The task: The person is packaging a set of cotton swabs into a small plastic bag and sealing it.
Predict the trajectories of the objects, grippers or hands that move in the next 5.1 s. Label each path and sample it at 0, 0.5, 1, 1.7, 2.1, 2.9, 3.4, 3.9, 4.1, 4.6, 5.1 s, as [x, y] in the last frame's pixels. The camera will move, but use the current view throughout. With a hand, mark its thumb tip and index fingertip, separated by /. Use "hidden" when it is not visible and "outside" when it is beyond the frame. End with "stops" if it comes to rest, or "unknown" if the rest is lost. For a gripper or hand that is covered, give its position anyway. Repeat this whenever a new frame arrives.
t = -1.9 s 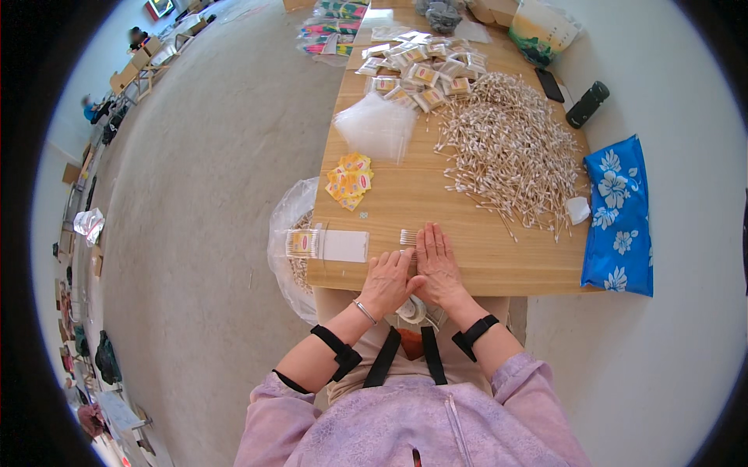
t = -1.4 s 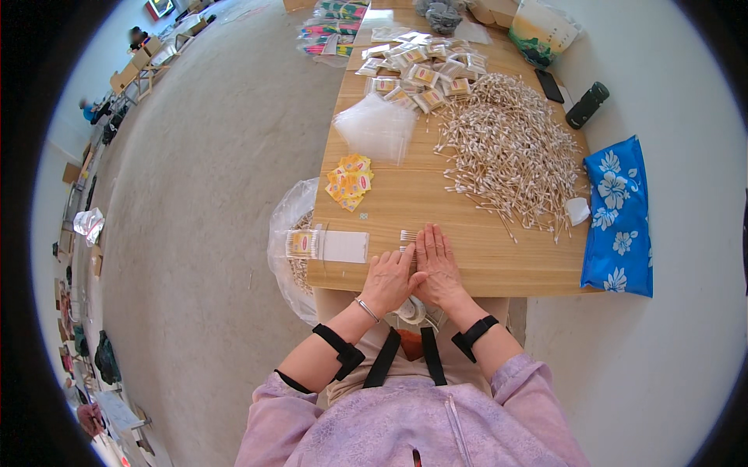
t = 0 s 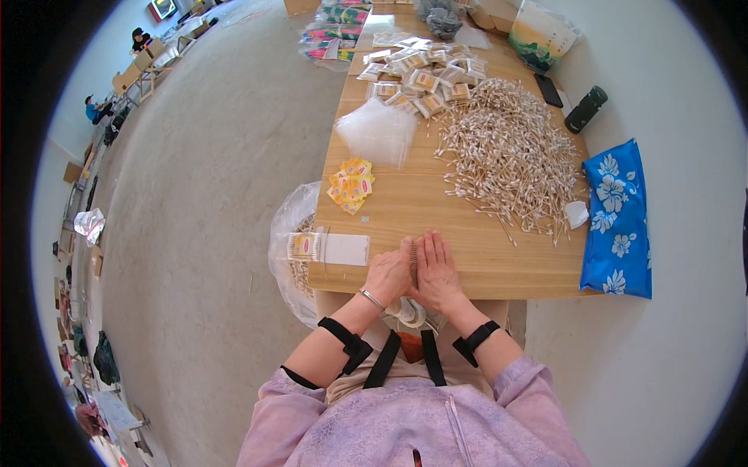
bunch of cotton swabs: [414, 252] [414, 253] [381, 246] [358, 251] [355, 249] [333, 248] [335, 248] [326, 246] [334, 248] [320, 247] [314, 248]
left hand: [410, 266]/[407, 237] [397, 237]/[396, 220] [366, 227]/[372, 216] [338, 231]/[347, 218] [336, 233]/[335, 216] [302, 233]/[311, 224] [287, 229]/[303, 221] [287, 231]/[308, 221] [288, 231]/[309, 221] [290, 232]/[308, 221] [283, 233]/[300, 221]
right hand: [408, 280]/[423, 238] [401, 281]/[422, 241] [371, 269]/[389, 235] [348, 272]/[367, 234] [348, 276]/[367, 237] [322, 278]/[341, 237] [335, 245]/[354, 216] [329, 242]/[341, 216] [336, 240]/[344, 216] [331, 234]/[338, 213] [331, 231]/[335, 212]

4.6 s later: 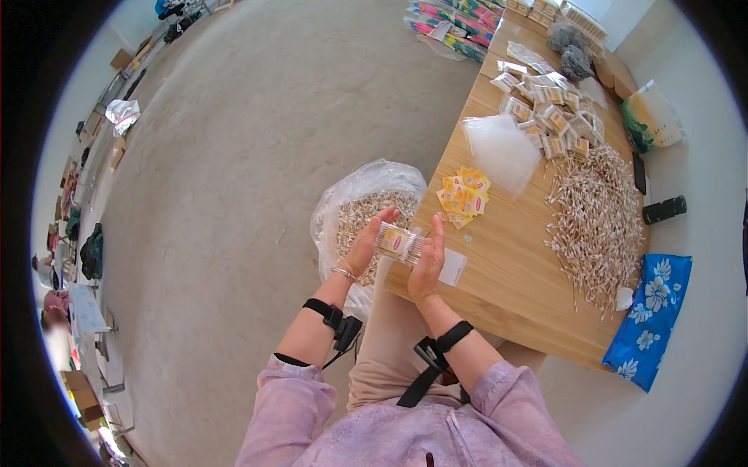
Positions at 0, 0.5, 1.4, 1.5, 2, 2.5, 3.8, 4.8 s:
bunch of cotton swabs: hidden hidden hidden hidden [532, 247] [519, 251] [515, 259] [511, 273]
small clear plastic bag with yellow label: [395, 241] [392, 241] [376, 235] [391, 235] [386, 239] stops
left hand: [377, 216]/[393, 208] [368, 214]/[384, 204] [370, 217]/[368, 208] [377, 215]/[369, 199] [512, 284]/[525, 263] [515, 280]/[521, 269] [504, 265]/[508, 255] [499, 275]/[500, 269]
right hand: [428, 239]/[436, 217] [429, 237]/[434, 215] [442, 242]/[460, 223] [502, 250]/[526, 240] [523, 268]/[530, 253] [521, 258]/[527, 243] [521, 263]/[526, 254] [518, 275]/[520, 271]

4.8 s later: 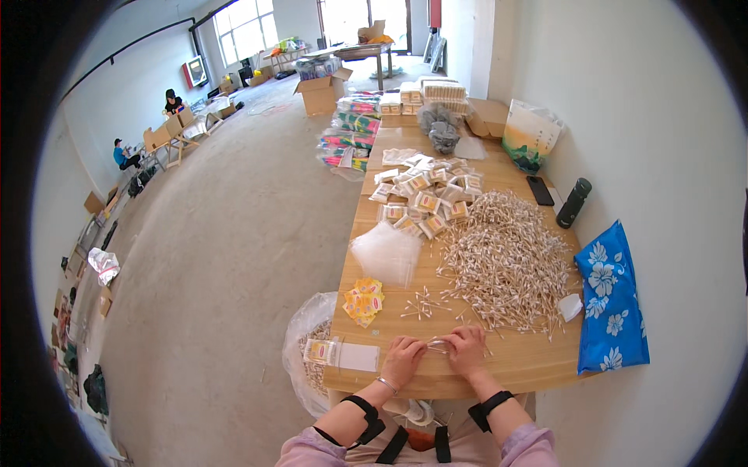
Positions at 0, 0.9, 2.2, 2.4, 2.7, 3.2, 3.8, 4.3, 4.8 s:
bunch of cotton swabs: [436, 344] [442, 341] [423, 349] [427, 350] [430, 350] [429, 351] [418, 351] [425, 347] [414, 345]
left hand: [424, 350]/[424, 345] [423, 350]/[423, 345] [421, 351]/[418, 334] [419, 349]/[415, 330] [422, 345]/[422, 335] [416, 357]/[421, 333] [415, 359]/[408, 333] [436, 364]/[428, 328] [392, 334]/[387, 320]
right hand: [446, 343]/[446, 339] [461, 342]/[462, 339] [423, 319]/[426, 314] [437, 331]/[439, 329] [436, 346]/[433, 342] [448, 344]/[445, 341] [458, 344]/[462, 330] [491, 350]/[498, 338] [410, 362]/[423, 331]

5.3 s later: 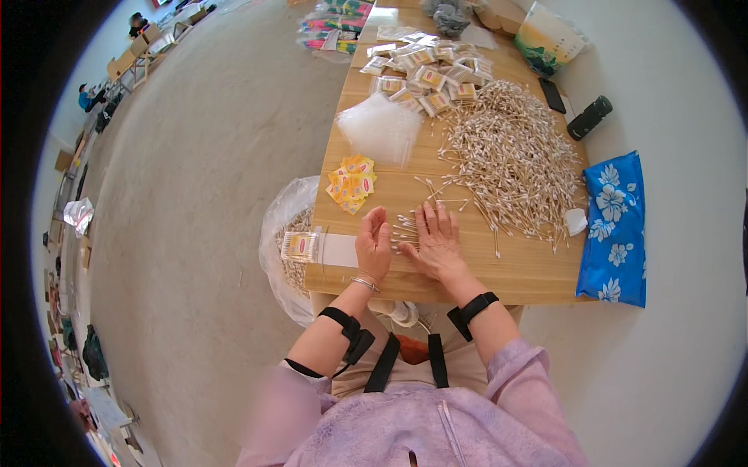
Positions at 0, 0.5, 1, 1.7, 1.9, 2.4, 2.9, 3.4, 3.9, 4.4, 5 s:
bunch of cotton swabs: [408, 231] [406, 236] [412, 238] [410, 240] [410, 238] [407, 243] [419, 243] [415, 245] stops
left hand: [385, 223]/[381, 209] [384, 223]/[382, 210] [385, 223]/[384, 211] [385, 222]/[384, 211] [384, 222]/[383, 211] [380, 222]/[381, 207] [416, 252]/[417, 236] [414, 252]/[413, 236] [395, 242]/[395, 221] stops
right hand: [401, 247]/[421, 209] [415, 239]/[416, 218] [423, 256]/[425, 248] [425, 260]/[428, 248] [417, 250]/[425, 230] [425, 240]/[427, 224] [432, 217]/[435, 207] [441, 205]/[443, 203] [463, 204]/[464, 199] [457, 205]/[457, 201] [430, 211]/[430, 208]

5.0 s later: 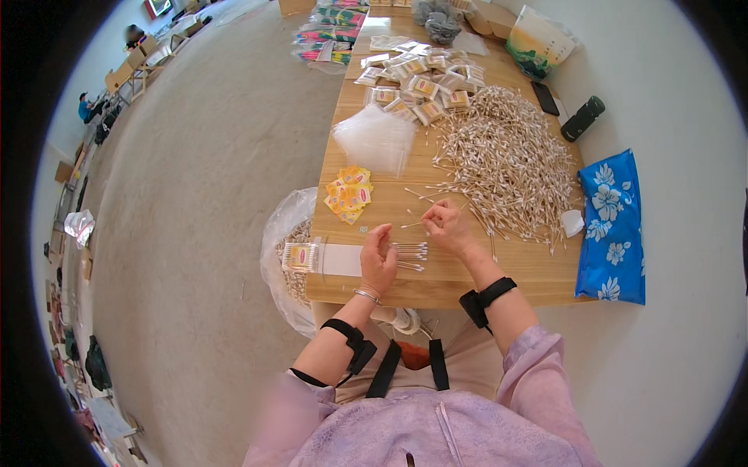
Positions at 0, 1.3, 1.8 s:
bunch of cotton swabs: [409, 253] [399, 255] [395, 260]
left hand: [391, 246]/[387, 227] [384, 237]/[384, 222] [371, 230]/[380, 219]
right hand: [426, 219]/[425, 216] [413, 236]/[413, 219] [388, 280]/[404, 241]

